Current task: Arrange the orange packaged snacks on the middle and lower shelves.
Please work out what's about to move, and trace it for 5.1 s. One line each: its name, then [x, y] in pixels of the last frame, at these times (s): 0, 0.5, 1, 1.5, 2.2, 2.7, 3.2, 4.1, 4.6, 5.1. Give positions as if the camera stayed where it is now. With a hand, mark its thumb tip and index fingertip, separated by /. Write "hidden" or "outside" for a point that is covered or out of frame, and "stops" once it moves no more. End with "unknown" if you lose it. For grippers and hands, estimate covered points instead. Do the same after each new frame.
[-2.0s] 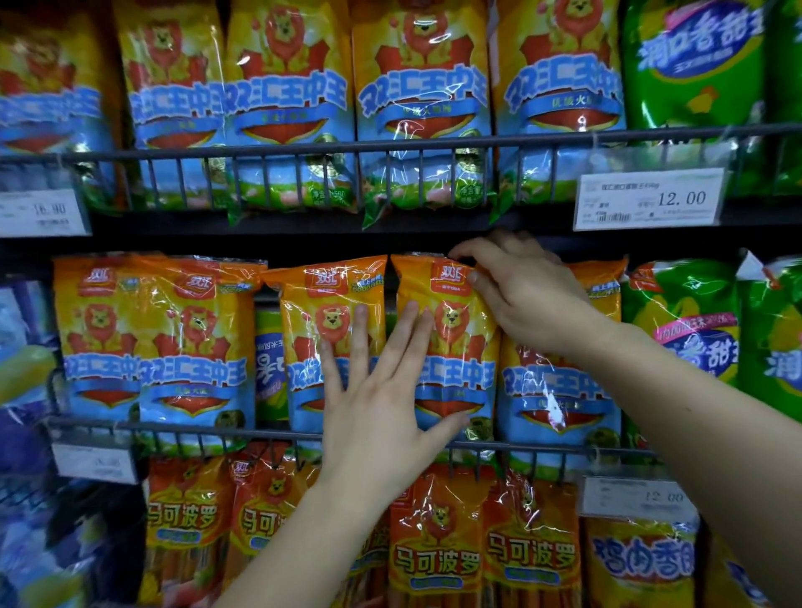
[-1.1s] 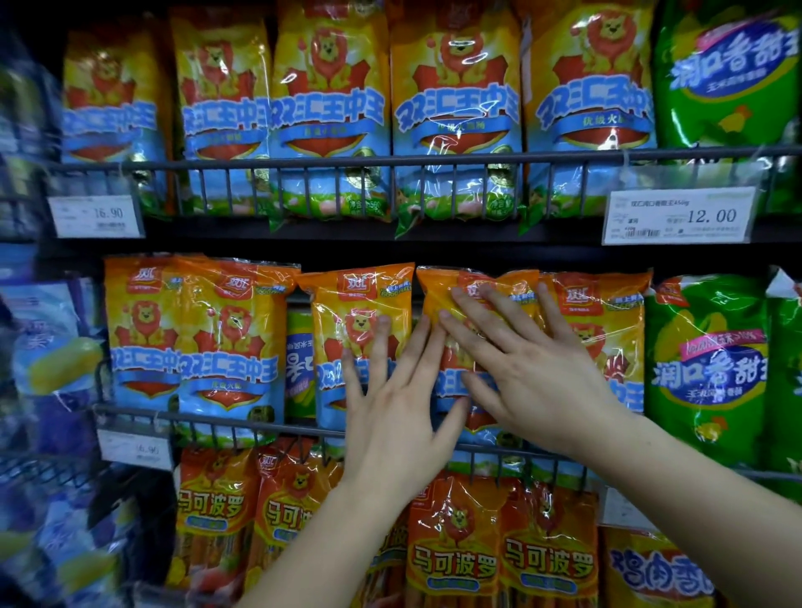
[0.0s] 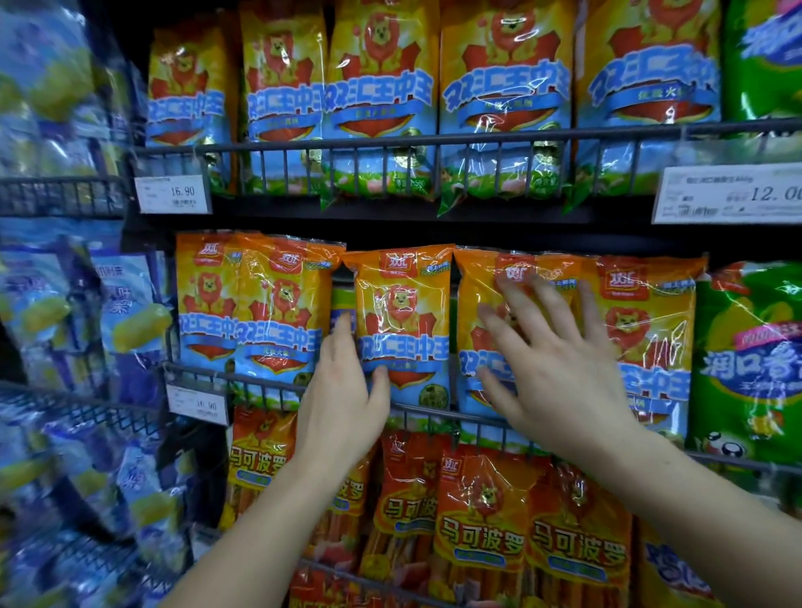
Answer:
large orange-and-blue lion sausage pack: [402, 336] [396, 333] [386, 333] stops
left hand: [385, 359]/[347, 306] [309, 332]/[286, 300] [333, 351]/[296, 293] [341, 335]/[305, 276] [340, 339]/[306, 279] [330, 318]/[322, 261] [346, 327]/[321, 263] [369, 359]/[364, 297] [418, 390]/[415, 326] [402, 406]/[403, 342]
right hand: [483, 366]/[490, 312] [389, 363]/[413, 291] [372, 358]/[395, 280] [364, 350]/[395, 275] [365, 356]/[394, 281] [365, 358]/[365, 300] [350, 362]/[349, 298] [455, 386]/[470, 336] [467, 393]/[483, 329] [465, 393]/[486, 331]

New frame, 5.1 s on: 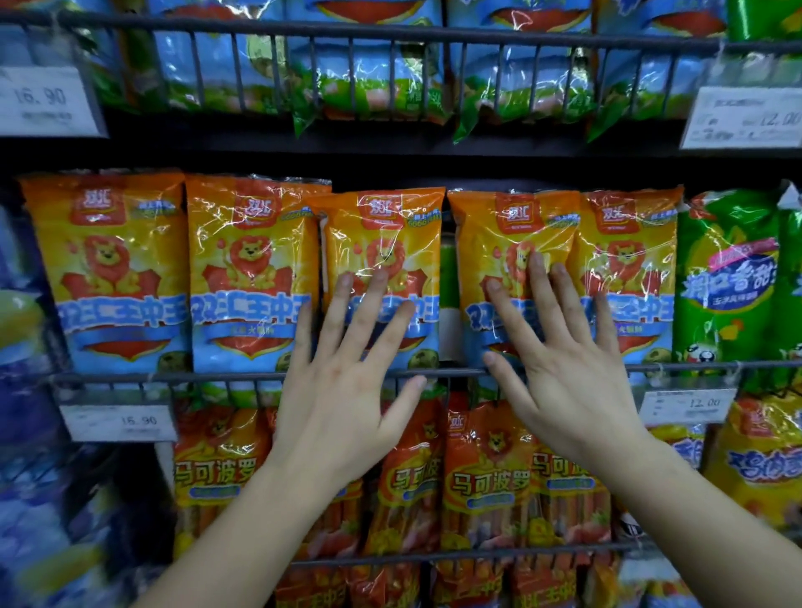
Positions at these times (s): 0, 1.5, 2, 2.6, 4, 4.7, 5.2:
orange-red Marco Polo sausage pack: hidden [228, 481] [214, 479] [206, 481] [196, 479] stops
orange-red Marco Polo sausage pack: [320, 489] [318, 476] [328, 473] [319, 473] [304, 474] [295, 478] [295, 478]
left hand: [421, 373]/[404, 302] [214, 507]/[192, 463] [196, 502]/[179, 467] [180, 499]/[161, 456] [238, 526]/[226, 435] [299, 521]/[286, 462] [416, 483]/[381, 436]
right hand: [488, 347]/[499, 278] [308, 517]/[365, 444] [322, 510]/[370, 449] [319, 501]/[355, 438] [260, 531]/[258, 434] [335, 503]/[345, 456] [483, 484]/[525, 441]

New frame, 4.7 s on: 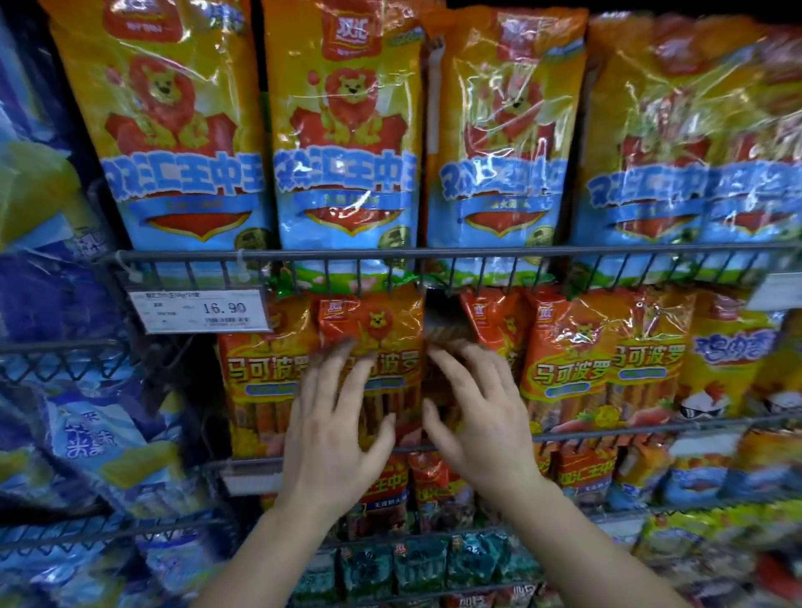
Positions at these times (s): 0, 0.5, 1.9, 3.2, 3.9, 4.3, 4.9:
orange-red Marco Polo sausage pack: [494, 351] [492, 365] [475, 366] stops
orange-red Marco Polo sausage pack: [566, 369] [576, 368] [561, 364] [556, 365] [558, 367] [550, 364] [537, 364]
left hand: [393, 410]/[369, 357] [505, 373]/[460, 332] [463, 350]/[425, 312] [535, 402]/[491, 330] [558, 416]/[534, 324] [554, 415]/[522, 321] [598, 423]/[564, 341]
right hand: [427, 393]/[434, 348] [565, 375]/[615, 331] [584, 350]/[608, 303] [573, 352]/[601, 304] [572, 394]/[599, 331] [572, 396]/[596, 331] [651, 429]/[640, 375]

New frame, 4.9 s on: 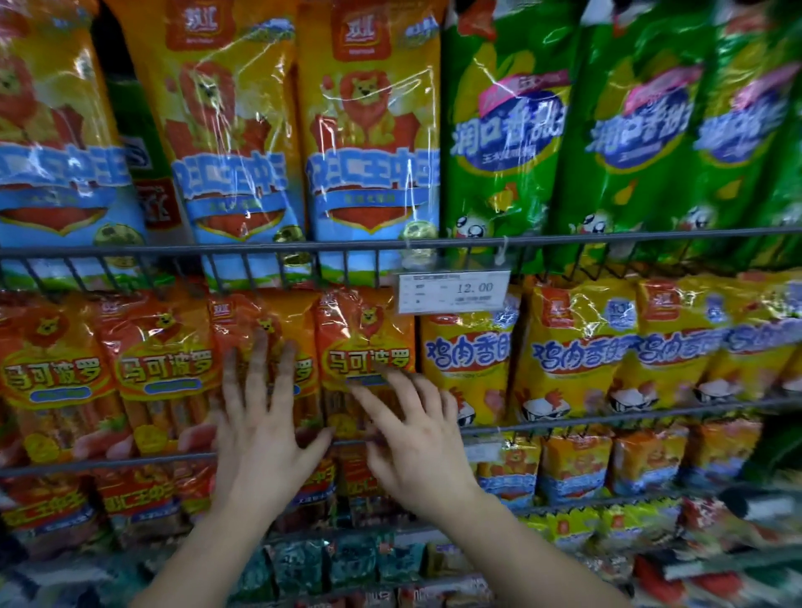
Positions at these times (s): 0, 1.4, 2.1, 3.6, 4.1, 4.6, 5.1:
small orange-and-blue lion snack pack: [649, 461] [649, 461] [649, 461] [655, 454] [661, 453] [678, 451] [663, 451]
left hand: [332, 434]/[284, 346] [333, 438]/[289, 352] [374, 476]/[349, 409] [644, 473]/[611, 460] [644, 464]/[613, 452] [653, 459]/[621, 447] [648, 464]/[610, 452]
right hand: [371, 441]/[358, 383] [452, 418]/[454, 347] [461, 470]/[455, 407] [721, 465]/[731, 450] [725, 458]/[721, 444] [734, 452]/[728, 437] [723, 459]/[721, 456]

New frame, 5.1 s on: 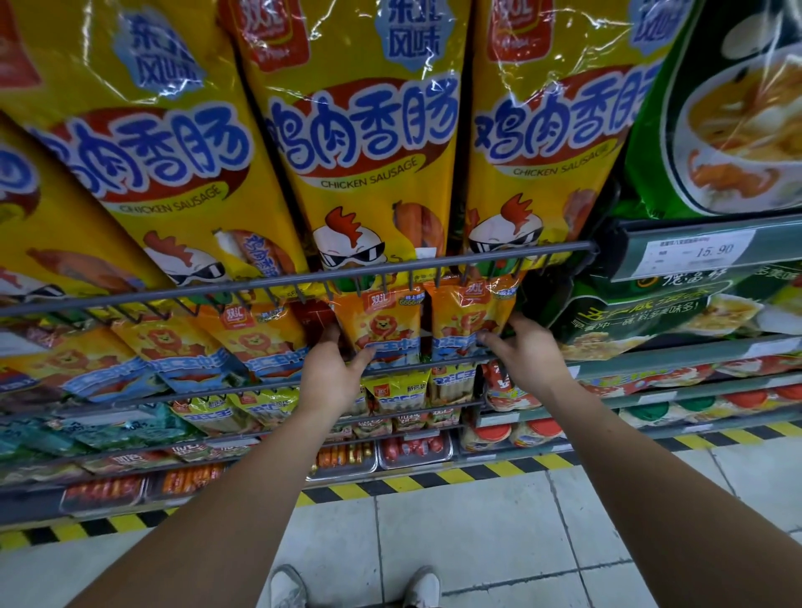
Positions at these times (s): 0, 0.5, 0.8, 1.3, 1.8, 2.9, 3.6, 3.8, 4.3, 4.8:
small orange-and-blue lion snack pack: [257, 340] [257, 340] [257, 340] [257, 340] [266, 344] [277, 343] [270, 342] stops
left hand: [372, 340]/[344, 325] [377, 342]/[353, 345] [352, 359]/[330, 346] [239, 363]/[212, 354] [233, 342]/[226, 331] [233, 324]/[229, 315] [193, 370]/[188, 360] [143, 387]/[135, 369] [74, 398]/[29, 362] [73, 400]/[69, 373]
right hand: [481, 332]/[488, 326] [487, 335]/[502, 339] [485, 352]/[506, 337] [363, 375]/[379, 343] [288, 350]/[316, 331] [300, 348]/[326, 322] [290, 377]/[320, 353] [280, 390]/[308, 360] [124, 427]/[112, 378] [90, 397]/[79, 353]

